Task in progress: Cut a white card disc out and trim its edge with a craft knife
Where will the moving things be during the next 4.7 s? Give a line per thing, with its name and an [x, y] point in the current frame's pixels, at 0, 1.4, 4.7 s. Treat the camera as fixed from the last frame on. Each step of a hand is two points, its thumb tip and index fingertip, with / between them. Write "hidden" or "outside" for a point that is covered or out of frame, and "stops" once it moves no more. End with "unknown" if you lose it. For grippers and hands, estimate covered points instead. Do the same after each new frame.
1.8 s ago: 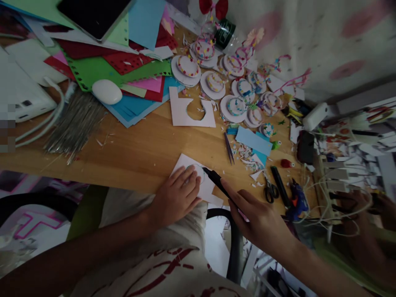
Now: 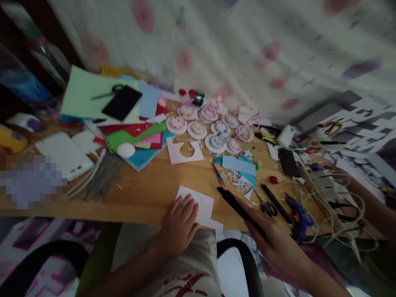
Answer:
black craft knife: [240, 211] [236, 193] [236, 193]
white card sheet with a narrow tab: [199, 207] [196, 228] [194, 206]
white card disc: [196, 201] [194, 225] [191, 206]
left hand: [199, 224]/[200, 207] [192, 217]/[189, 212] [185, 197]/[185, 203]
right hand: [247, 222]/[234, 199] [212, 215]/[208, 223] [206, 214]/[207, 227]

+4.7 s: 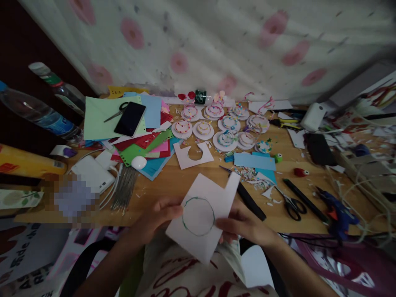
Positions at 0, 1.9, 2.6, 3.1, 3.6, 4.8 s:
white card sheet with a narrow tab: [201, 216] [200, 220] [196, 202] [195, 206] [201, 197] [211, 195]
white card disc: [198, 216] [197, 222] [198, 208] [204, 209] [207, 200] [213, 204]
left hand: [189, 210]/[193, 213] [190, 208]/[192, 205] unknown
right hand: [212, 225]/[216, 235] [216, 239]/[219, 252] [209, 231]/[211, 235] [214, 215]/[212, 232] [215, 205]/[210, 224] unknown

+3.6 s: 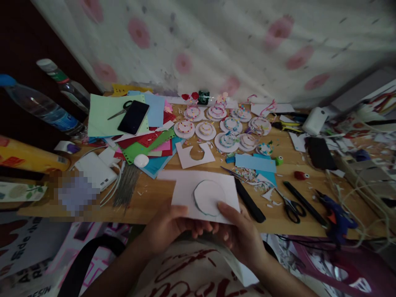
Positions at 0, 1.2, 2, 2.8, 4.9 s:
white card sheet with a narrow tab: [203, 196] [213, 194] [216, 194] [209, 191] [198, 223]
white card disc: [210, 198] [214, 203] [216, 201] [213, 201] [209, 246]
small white card scrap: hidden hidden [195, 204] hidden [185, 180]
left hand: [195, 211]/[206, 222] [203, 216]/[202, 223] [203, 210]/[201, 219] [217, 222]/[204, 237] unknown

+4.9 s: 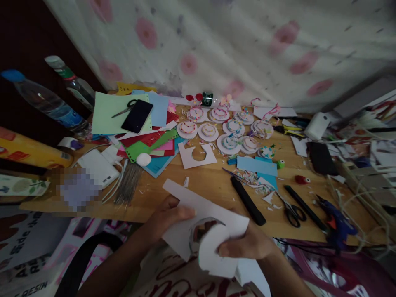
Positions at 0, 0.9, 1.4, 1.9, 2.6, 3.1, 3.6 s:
white card sheet with a narrow tab: [201, 223] [217, 191] [264, 181] [294, 175] [288, 168] [317, 172] [328, 140]
white card disc: [212, 246] [210, 201] [200, 196] [212, 171] [221, 150] [228, 149] hidden
right hand: [218, 256]/[210, 242] [224, 199]/[215, 193] unknown

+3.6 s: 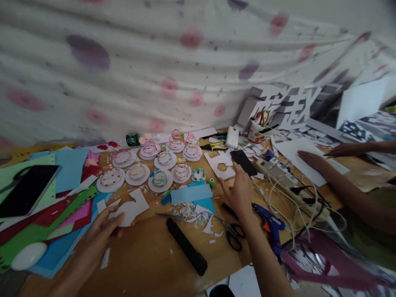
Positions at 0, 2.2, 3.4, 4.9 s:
black craft knife: [186, 245] outside outside outside
white card sheet with a narrow tab: [222, 164] [215, 177] stops
right hand: [222, 180]/[231, 166] outside outside outside

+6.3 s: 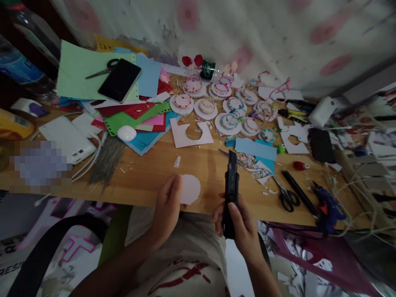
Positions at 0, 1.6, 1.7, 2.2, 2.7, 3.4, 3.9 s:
black craft knife: [231, 194] [228, 210] [221, 210] [205, 189] [203, 189] [208, 190] [207, 192]
white card disc: [189, 189] [185, 194] [186, 191] [187, 169] [188, 171] stops
left hand: [182, 175]/[185, 190] [184, 175]/[188, 183] [186, 173]/[189, 181] [183, 156]/[188, 161] [182, 158]/[188, 163] [184, 158]/[190, 163] [185, 159]/[191, 163]
right hand: [231, 203]/[222, 201] [219, 212]/[222, 207] [216, 214]/[219, 209] [202, 192]/[209, 192] [202, 191]/[209, 194] [204, 192]/[211, 195] [206, 194]/[214, 196]

